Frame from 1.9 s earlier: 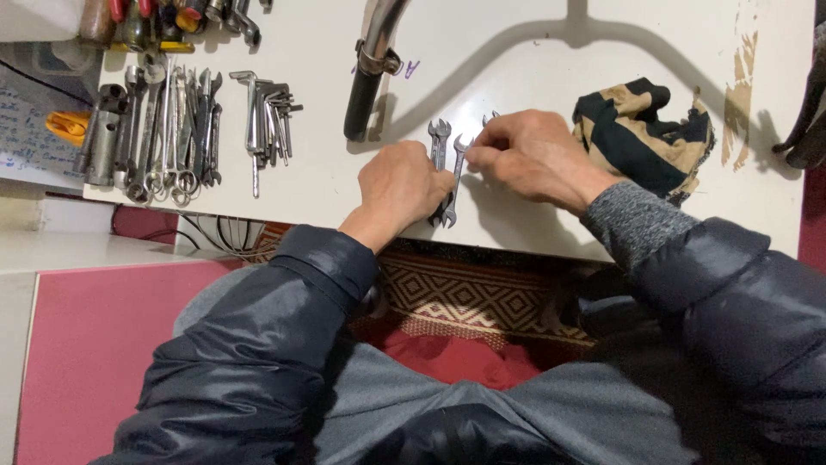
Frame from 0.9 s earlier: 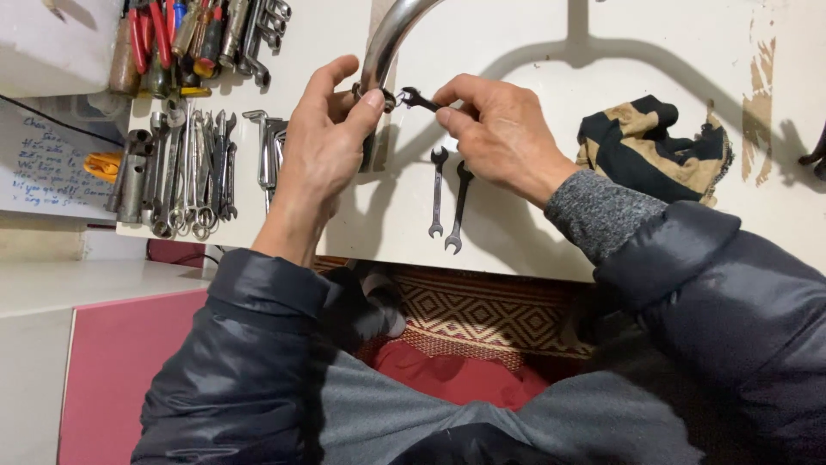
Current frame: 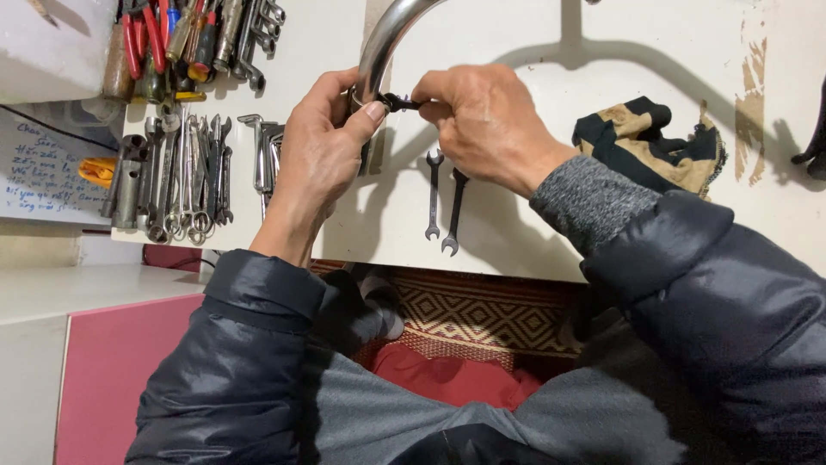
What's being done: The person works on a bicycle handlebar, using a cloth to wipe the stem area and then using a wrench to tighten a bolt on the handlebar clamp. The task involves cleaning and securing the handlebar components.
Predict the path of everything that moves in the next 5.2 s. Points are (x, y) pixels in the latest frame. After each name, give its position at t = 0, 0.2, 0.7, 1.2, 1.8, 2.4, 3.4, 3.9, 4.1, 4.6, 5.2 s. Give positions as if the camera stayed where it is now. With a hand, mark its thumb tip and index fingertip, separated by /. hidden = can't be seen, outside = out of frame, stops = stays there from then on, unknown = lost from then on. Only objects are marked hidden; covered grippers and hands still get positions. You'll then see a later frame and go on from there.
chrome bicycle handlebar: (387, 32) (381, 32) (378, 31) (379, 35) (388, 32) (397, 25) (400, 7) (402, 9) (400, 10) (408, 7) outside
black open-end wrench: (416, 105) (410, 103) (409, 105) (408, 104) (410, 101) (417, 107) (420, 108) (412, 110) (408, 110) (435, 132) (420, 139)
left hand: (373, 110)/(372, 78) (370, 105)/(371, 76) (367, 106)/(363, 71) (371, 105)/(372, 81) (373, 107)/(376, 82) (381, 104)/(379, 79) (378, 124)/(377, 102) (376, 123)/(382, 112) (383, 123)/(379, 113) (382, 122)/(380, 115) (398, 105)/(390, 88)
right hand: (440, 103)/(419, 106) (440, 103)/(417, 106) (420, 113)/(408, 110) (432, 108)/(409, 119) (431, 89)/(423, 105) (432, 114)/(421, 117) (429, 114)/(416, 113) (422, 114)/(406, 112) (417, 110)/(405, 110) (428, 118)/(423, 117) (425, 111)/(405, 122)

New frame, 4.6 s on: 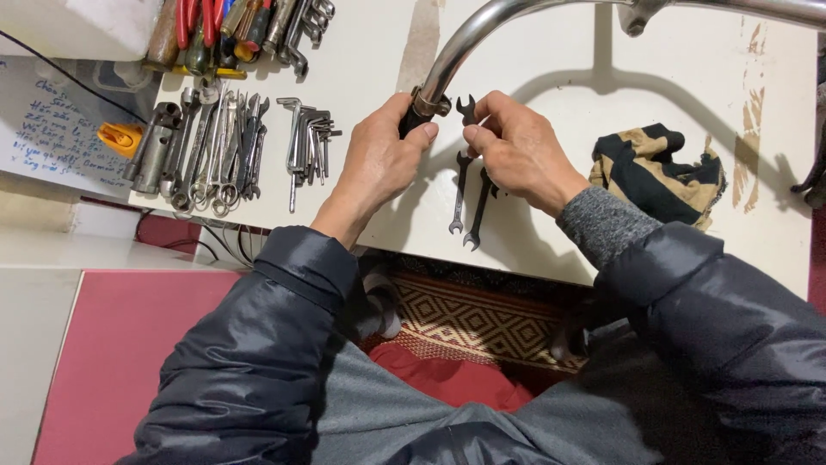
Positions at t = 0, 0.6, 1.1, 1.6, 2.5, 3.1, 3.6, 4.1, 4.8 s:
chrome bicycle handlebar: (476, 27) (508, 7) (526, 2) (524, 9) (502, 30) (487, 32) (495, 42) (484, 44) (484, 46)
black and tan striped cloth: (657, 172) (657, 172) (657, 172) (657, 172) (657, 172) (657, 172) (630, 182) (488, 203) (539, 187)
black open-end wrench: (476, 142) (468, 146) (473, 146) (467, 149) (457, 159) (446, 162) (458, 164) stops
small silver open-end wrench: (460, 192) (460, 192) (460, 192) (460, 192) (460, 192) (460, 192) (460, 192) (460, 192) (579, 138)
long silver open-end wrench: (547, 195) (547, 195) (547, 195) (547, 195) (547, 195) (547, 195) (547, 195) (547, 195) (607, 148)
left hand: (432, 126)/(429, 119) (459, 112)/(451, 95) (469, 118)/(473, 109) (448, 83)/(478, 131) (433, 94)/(475, 141) (448, 116)/(461, 148) (475, 149)/(479, 141) stops
right hand: (473, 129)/(467, 128) (478, 121)/(457, 129) (485, 124)/(466, 128) (478, 136)/(469, 137) (471, 143)/(463, 139) (459, 144)/(451, 131) (614, 211)/(625, 138) (484, 184)/(486, 196) (541, 193)/(549, 162)

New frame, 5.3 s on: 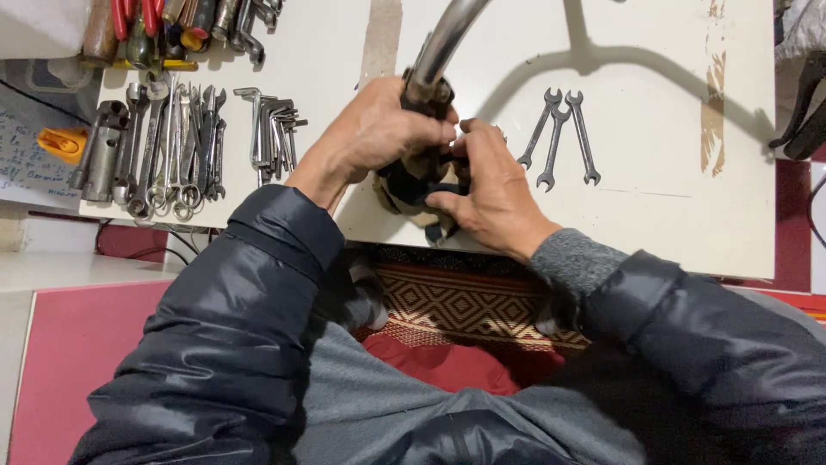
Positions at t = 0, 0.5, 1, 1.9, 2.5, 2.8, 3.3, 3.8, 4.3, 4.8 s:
chrome bicycle handlebar: (462, 13) (464, 17) outside outside outside outside outside outside stops
black and tan striped cloth: (419, 187) (433, 191) (437, 187) (446, 183) (448, 181) (456, 180) (458, 190) stops
black open-end wrench: (434, 150) (436, 154) (444, 141) (454, 137) (458, 137) (459, 138) (458, 156) stops
left hand: (452, 132)/(451, 130) (452, 135)/(454, 131) (440, 107)/(444, 108) (433, 64)/(447, 109) (432, 73)/(459, 117) (429, 78)/(464, 113) (429, 71)/(461, 111) (430, 73)/(461, 112) (431, 75)/(468, 90) (427, 67)/(471, 107)
right hand: (438, 195)/(452, 139) (461, 173)/(474, 162) (431, 169)/(449, 173) (443, 161)/(444, 162) (453, 162)/(449, 158) (453, 164)/(456, 161) (478, 191)/(487, 167) (540, 114)/(539, 110) (576, 147)/(590, 152) (595, 146)/(600, 125)

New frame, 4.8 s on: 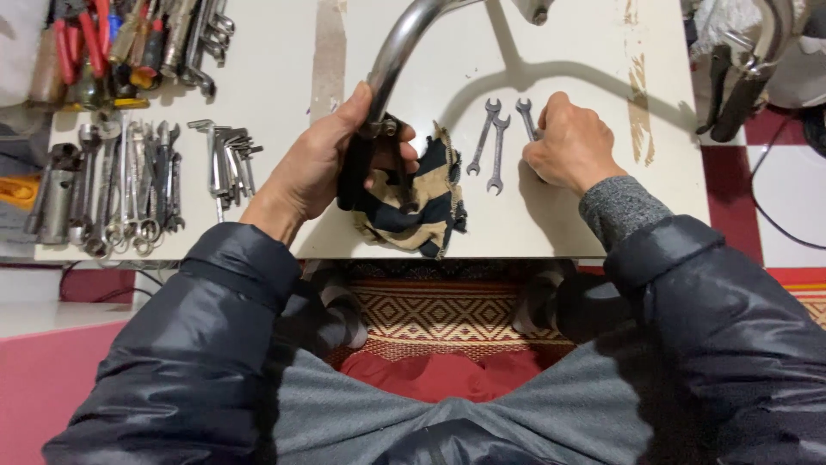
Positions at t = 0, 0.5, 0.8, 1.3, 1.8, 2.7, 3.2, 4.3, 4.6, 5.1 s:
chrome bicycle handlebar: (419, 15) (412, 17) (413, 17) (402, 14) (405, 19) (512, 6) (526, 13) (354, 18) (339, 28) (324, 28)
black open-end wrench: (400, 171) (395, 169) (392, 166) (382, 165) (384, 171) (411, 187) (408, 188) (346, 185) (342, 177) (329, 181)
long silver open-end wrench: (530, 128) (542, 118) (535, 153) (424, 144) (384, 155) (495, 137) hidden hidden hidden (288, 168)
left hand: (358, 87)/(411, 120) (352, 87)/(405, 102) (349, 89)/(398, 78) (320, 76)/(398, 144) (329, 83)/(385, 137) (400, 97)/(430, 174) (386, 101)/(423, 178) (273, 86)/(336, 88) (274, 91)/(355, 143) (261, 91)/(319, 156)
right hand: (544, 147)/(546, 127) (553, 139)/(545, 140) (554, 136)/(547, 137) (450, 150)/(439, 155) (421, 158)/(413, 162) (494, 149)/(503, 144) (720, 97)/(736, 91) (690, 6)/outside (627, 5)/(610, 15) (353, 158)/(347, 157)

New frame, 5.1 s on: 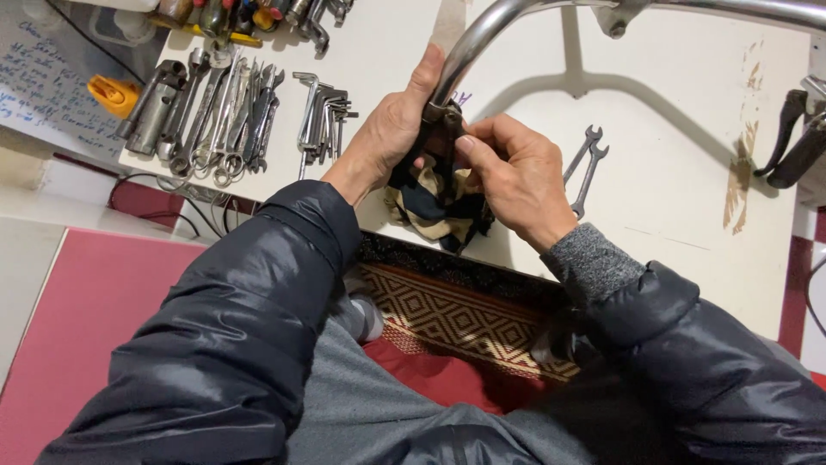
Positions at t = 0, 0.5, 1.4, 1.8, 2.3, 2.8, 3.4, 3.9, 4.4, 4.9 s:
chrome bicycle handlebar: (506, 13) (506, 10) (510, 6) (508, 5) (502, 8) (507, 7) (528, 0) (507, 6) (512, 9) (521, 6)
black open-end wrench: (448, 161) (445, 161) (434, 162) (434, 161) (433, 157) (431, 161) stops
long silver open-end wrench: (467, 137) (464, 137) (470, 126) (501, 130) (465, 144) (456, 143) (451, 113) (472, 146) (454, 146) (476, 123)
left hand: (427, 56)/(439, 135) (424, 54)/(456, 134) (416, 65)/(457, 136) (414, 63)/(456, 135) (413, 65)/(452, 134) (418, 64)/(447, 137) (414, 67)/(455, 138) stops
right hand: (467, 146)/(460, 143) (463, 149)/(464, 152) (472, 125)/(478, 144) (508, 139)/(509, 142) (465, 150)/(464, 153) (460, 152)/(458, 150) (468, 71)/(507, 111) (474, 154)/(472, 154) (457, 156)/(454, 149) (484, 105)/(491, 115)

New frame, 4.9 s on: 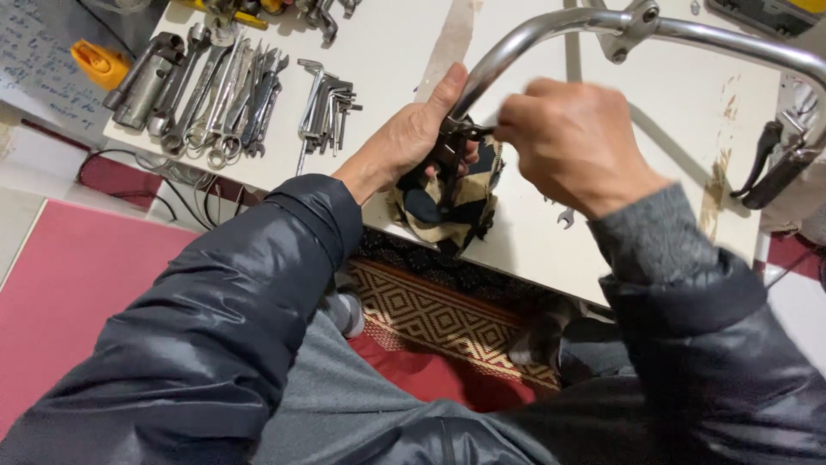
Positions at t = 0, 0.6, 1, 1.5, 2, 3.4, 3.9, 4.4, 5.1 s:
chrome bicycle handlebar: (555, 22) (550, 29) (551, 27) (547, 29) (551, 31) (546, 31) stops
long silver open-end wrench: (493, 130) (468, 164) (491, 137) (498, 153) (468, 161) (465, 159) (492, 136) (497, 160) (469, 163)
right hand: (502, 114)/(508, 124) (470, 164)/(466, 160) (502, 133)/(501, 138) (503, 154)/(503, 157) (470, 167)/(466, 159) (467, 164)/(464, 161) (505, 118)/(507, 133) (497, 172)/(498, 170) (468, 161)/(460, 160)

